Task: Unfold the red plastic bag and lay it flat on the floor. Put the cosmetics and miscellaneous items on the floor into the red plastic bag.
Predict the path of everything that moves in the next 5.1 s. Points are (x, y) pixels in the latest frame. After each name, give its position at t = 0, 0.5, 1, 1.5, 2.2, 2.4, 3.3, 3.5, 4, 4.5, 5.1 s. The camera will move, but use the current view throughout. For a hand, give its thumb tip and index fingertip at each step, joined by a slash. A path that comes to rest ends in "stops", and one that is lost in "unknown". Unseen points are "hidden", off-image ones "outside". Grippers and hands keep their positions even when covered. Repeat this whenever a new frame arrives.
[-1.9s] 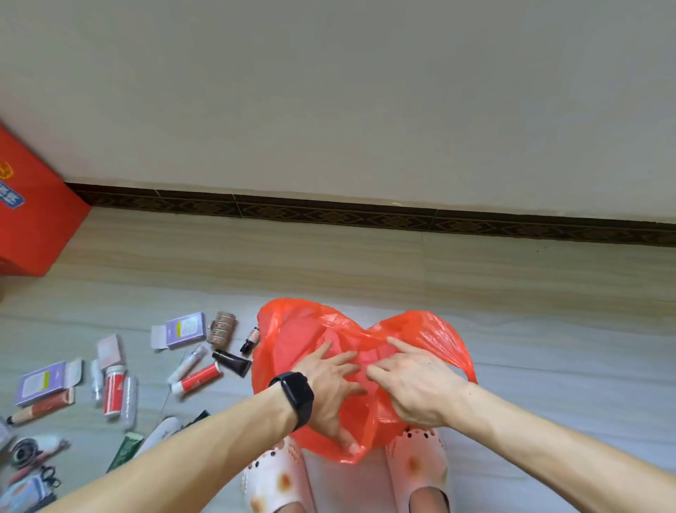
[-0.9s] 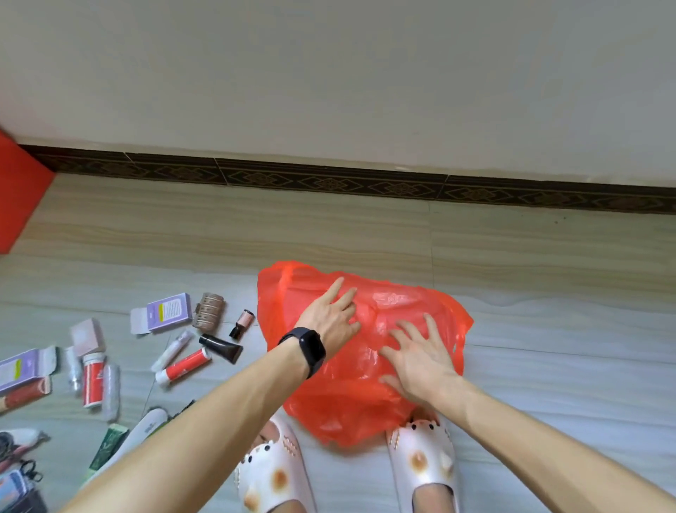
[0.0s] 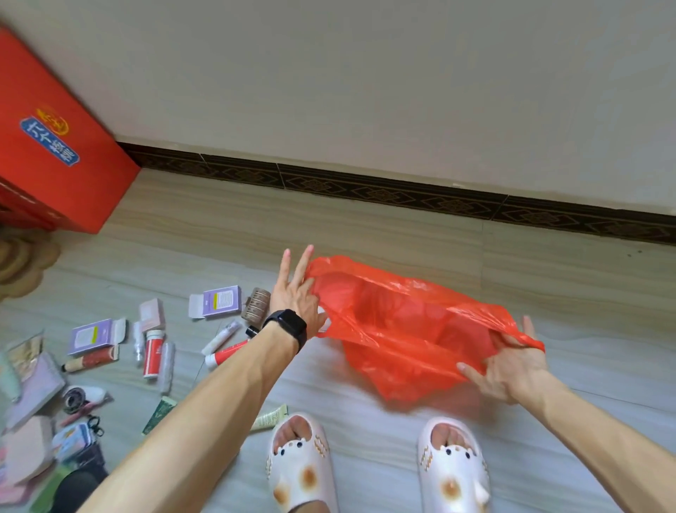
red plastic bag: (412, 330) (425, 355) (435, 341) (403, 366) (432, 373) (441, 386) (414, 345) stops
white handled brush: (177, 421) (177, 421) (177, 421) (177, 421) (177, 421) (177, 421) (177, 421) (177, 421) (177, 421) (177, 421) (183, 395)
red tube with white cap: (226, 354) (226, 354) (226, 354) (226, 354) (226, 354) (226, 354) (226, 354) (226, 354) (226, 354) (226, 354) (231, 370)
left hand: (330, 312)/(314, 295) (393, 328)/(390, 319) (363, 303)/(378, 271) (378, 391)/(374, 382) (377, 369)/(382, 354) (378, 367)/(393, 349) (285, 338)/(292, 291) (157, 371)/(160, 306) outside (87, 408)/(86, 374) (161, 413)/(166, 393)
right hand: (459, 365)/(481, 362) (434, 346)/(427, 325) (471, 341)/(473, 290) (411, 394)/(384, 378) (420, 365)/(424, 328) (433, 417)/(419, 353) (405, 386)/(385, 337) (345, 394)/(320, 328) (83, 456)/(39, 390) (170, 364)/(167, 330) (235, 376)/(237, 364)

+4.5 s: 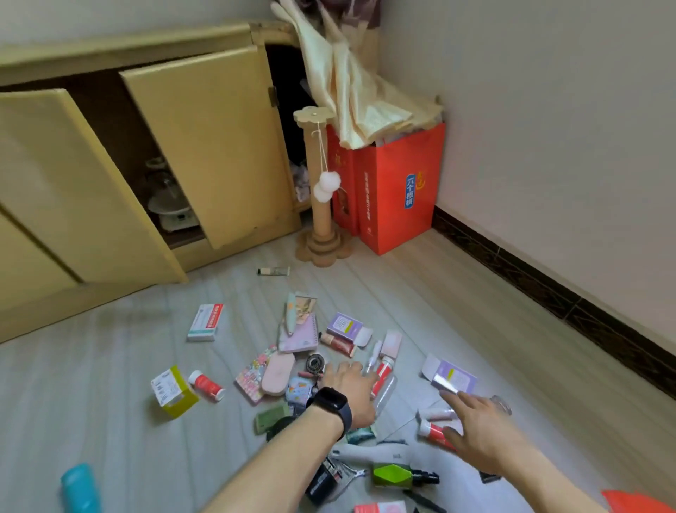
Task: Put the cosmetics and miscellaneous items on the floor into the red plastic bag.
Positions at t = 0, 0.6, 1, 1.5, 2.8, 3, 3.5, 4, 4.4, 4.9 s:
white handled brush: (372, 454) (385, 436) (428, 396) outside outside stops
red tube with white cap: (436, 435) (430, 455) (493, 432) outside hidden hidden outside stops
slim white tube: (436, 414) (436, 414) (436, 414) (436, 414) (436, 414) (435, 415) (432, 418) (656, 496) hidden hidden
black squeeze tube: (489, 476) (489, 476) (489, 476) (489, 476) (489, 476) (489, 476) (480, 467) outside outside outside
left hand: (369, 403)/(372, 374) (368, 437)/(376, 424) (427, 407)/(426, 383) outside (436, 413)/(435, 372) (450, 426)/(448, 384) (433, 423)/(443, 403) outside outside (533, 506)/(541, 442)
right hand: (440, 424)/(441, 388) (434, 464)/(439, 453) (485, 430)/(491, 427) outside (513, 424)/(528, 376) (476, 437)/(505, 400) (487, 484)/(486, 441) outside outside outside

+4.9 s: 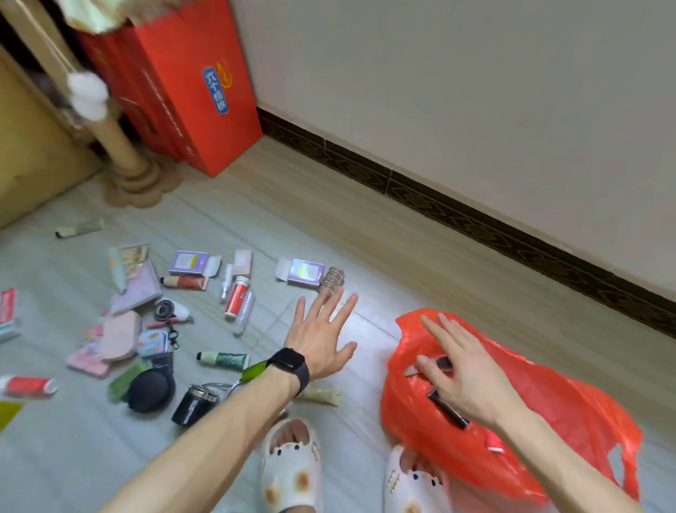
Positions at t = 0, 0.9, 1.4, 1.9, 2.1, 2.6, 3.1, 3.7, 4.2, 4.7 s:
green spray bottle: (255, 371) (269, 365) (255, 353) (406, 341) (446, 381) (435, 379) stops
pale green cream tube: (321, 395) (291, 389) (310, 364) (470, 413) (501, 445) (489, 429) (478, 416) stops
thin dark cosmetic pencil: (286, 377) (283, 378) (304, 356) (462, 377) (489, 411) hidden hidden hidden hidden hidden
black jar with silver rim: (194, 406) (194, 406) (194, 406) (194, 406) (194, 406) (194, 406) (194, 406) (196, 404) (210, 388) (418, 370)
red and white small box: (253, 412) (253, 412) (253, 412) (253, 412) (253, 412) (253, 412) (253, 412) (240, 417) (267, 373) (469, 405)
left hand: (354, 340)/(353, 291) (270, 369)/(268, 349) (259, 351)/(253, 346) (413, 335)/(406, 330) (460, 368)/(444, 365) (390, 376)/(415, 333) (180, 426)/(162, 367) (206, 422)/(186, 385) (219, 388)/(205, 358) (428, 392)/(431, 344)
right hand: (420, 357)/(423, 317) (304, 407)/(300, 376) (325, 371)/(320, 361) (457, 394)/(458, 383) (486, 423)/(483, 424) (474, 398)/(483, 373) (281, 357)/(267, 316) (249, 434)/(219, 403) (260, 385)/(242, 362) (462, 386)/(481, 360)

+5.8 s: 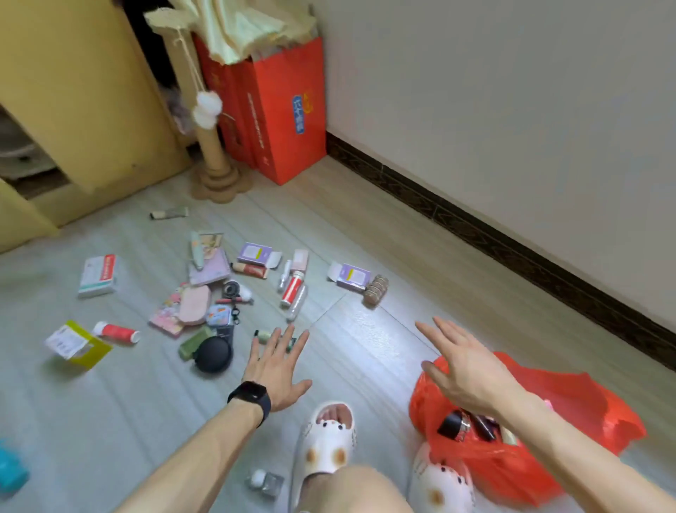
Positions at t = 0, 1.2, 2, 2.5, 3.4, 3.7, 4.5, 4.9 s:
small clear bottle with white cap: (265, 482) (259, 372) (302, 342) (349, 325) (491, 410) (480, 408) stops
metal nippers: hidden (286, 367) (363, 349) (439, 317) (538, 409) hidden hidden hidden
left hand: (312, 375)/(305, 325) (250, 378)/(249, 367) (283, 358)/(286, 339) (345, 328)/(339, 323) (488, 406)/(492, 386) (505, 373)/(514, 347) (153, 311)/(147, 247) (145, 336)/(117, 274)
right hand: (423, 361)/(419, 318) (314, 389)/(303, 380) (373, 360)/(372, 356) (440, 311)/(440, 316) (538, 404)/(533, 413) (536, 406)/(534, 401) (303, 282)/(284, 233) (237, 282)/(228, 241)

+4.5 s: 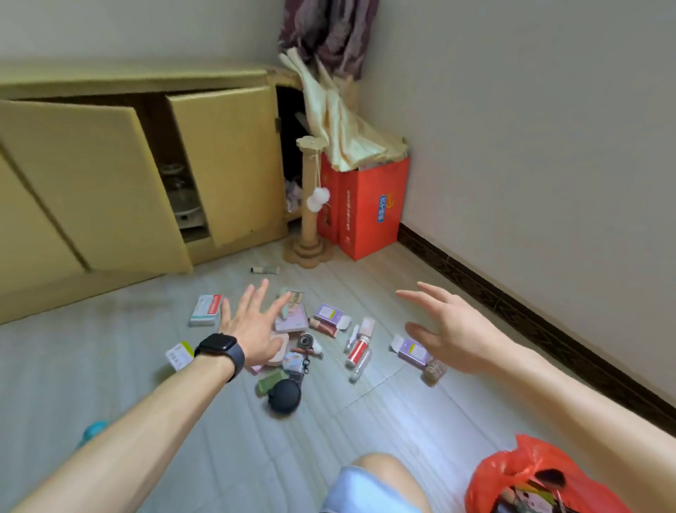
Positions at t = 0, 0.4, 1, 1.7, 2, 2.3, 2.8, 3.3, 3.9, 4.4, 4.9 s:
round black case: (284, 396) (284, 396) (288, 393) (307, 387) (391, 353) (539, 447) (560, 508) (550, 511) stops
flat green comb: (270, 381) (270, 381) (278, 372) (297, 366) hidden hidden hidden hidden hidden hidden hidden
red tube with white cap: (358, 351) (358, 351) (356, 342) (385, 384) (472, 410) outside outside hidden hidden hidden hidden
clear plastic tube: (360, 366) (360, 366) (357, 360) (442, 441) (503, 501) outside outside hidden hidden hidden hidden
purple box with open flap: (413, 352) (413, 352) (413, 352) (413, 352) (413, 352) (413, 352) (413, 352) (413, 352) (413, 352) (413, 352) (398, 368)
brown twine roll: (434, 371) (434, 371) (434, 371) (434, 371) (434, 371) (434, 371) (434, 371) (434, 371) (434, 371) (432, 360) (425, 383)
left hand: (284, 334)/(290, 288) (272, 353)/(259, 304) (298, 401)/(293, 368) (311, 398)/(309, 369) (394, 372)/(394, 336) (546, 472)/(548, 423) (547, 491)/(567, 484) (509, 445)/(533, 406) (388, 327)/(391, 290) (405, 354)/(413, 320) (394, 373)/(400, 355)
right hand: (408, 327)/(397, 291) (349, 323)/(344, 292) (346, 333)/(371, 343) (388, 392)/(394, 386) (459, 416)/(465, 413) outside outside (578, 497)/(582, 470) (445, 340)/(451, 318) (422, 349)/(444, 339) (418, 380)/(427, 363)

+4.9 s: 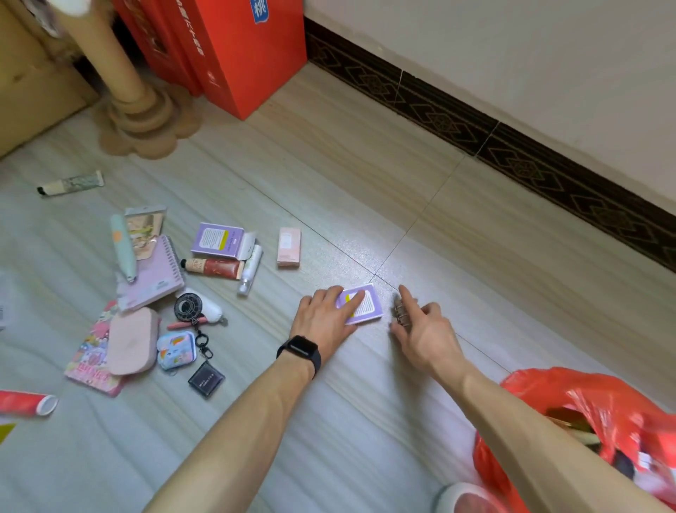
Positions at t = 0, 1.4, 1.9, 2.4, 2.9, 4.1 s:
red plastic bag: (586, 439) (614, 474) (624, 472) (518, 427) (492, 399) (498, 413)
purple box with open flap: (359, 305) outside hidden hidden hidden hidden
brown twine roll: (401, 312) (661, 474) (587, 443) (504, 409) stops
left hand: (354, 321)/(359, 287) (573, 451)/(650, 442) (602, 359)/(630, 326) (399, 336)/(454, 295) (430, 410)/(415, 408) (388, 412)/(392, 371)
right hand: (394, 321)/(402, 286) outside outside outside (616, 454)/(617, 447) (549, 436)/(539, 370)

